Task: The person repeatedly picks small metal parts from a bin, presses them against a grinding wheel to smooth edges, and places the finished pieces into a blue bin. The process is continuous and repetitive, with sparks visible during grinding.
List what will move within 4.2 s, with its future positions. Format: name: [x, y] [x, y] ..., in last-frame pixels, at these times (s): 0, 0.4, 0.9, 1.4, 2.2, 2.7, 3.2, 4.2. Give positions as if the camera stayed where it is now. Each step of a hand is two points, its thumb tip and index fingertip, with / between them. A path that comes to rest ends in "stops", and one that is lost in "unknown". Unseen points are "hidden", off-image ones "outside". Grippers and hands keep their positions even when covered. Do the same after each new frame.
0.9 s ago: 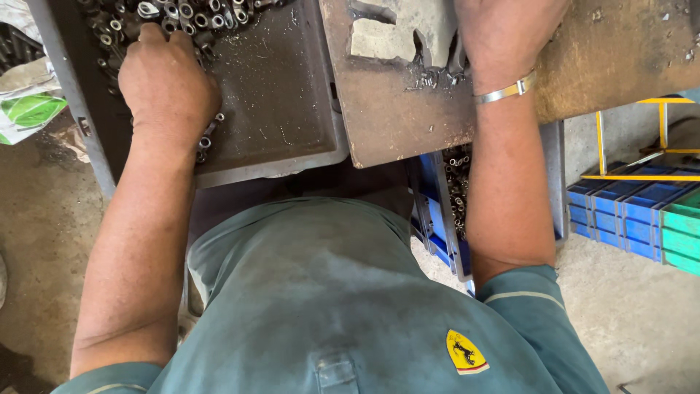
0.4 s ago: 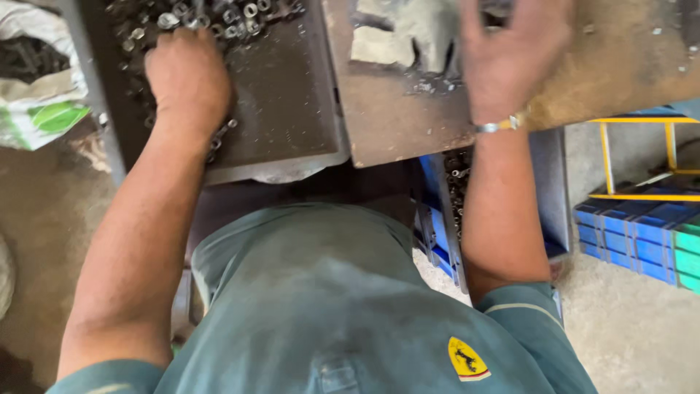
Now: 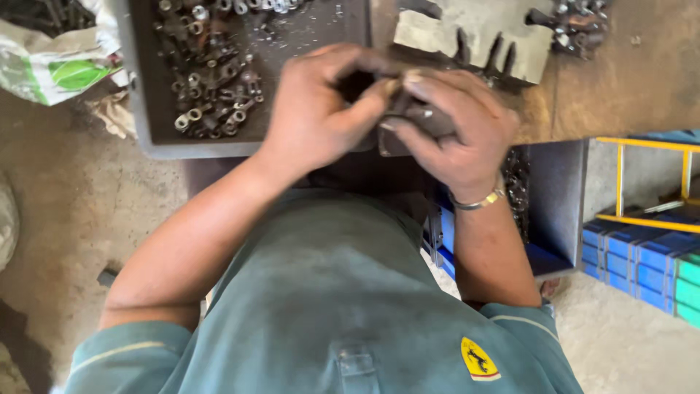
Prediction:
small dark metal rocker arm: [400, 101] [519, 19] hidden hidden hidden hidden hidden hidden
small dark metal rocker arm: hidden hidden hidden [216, 38] [520, 18] hidden hidden hidden
left hand: [383, 83]/[389, 68] [278, 36]/[262, 15] [218, 49]/[207, 41] [226, 43]/[213, 35] [298, 77]/[284, 56] [239, 80]/[228, 71] [239, 83]/[236, 67] [206, 91]/[194, 82]
right hand: [390, 114]/[417, 77] [491, 17]/[520, 2] unknown

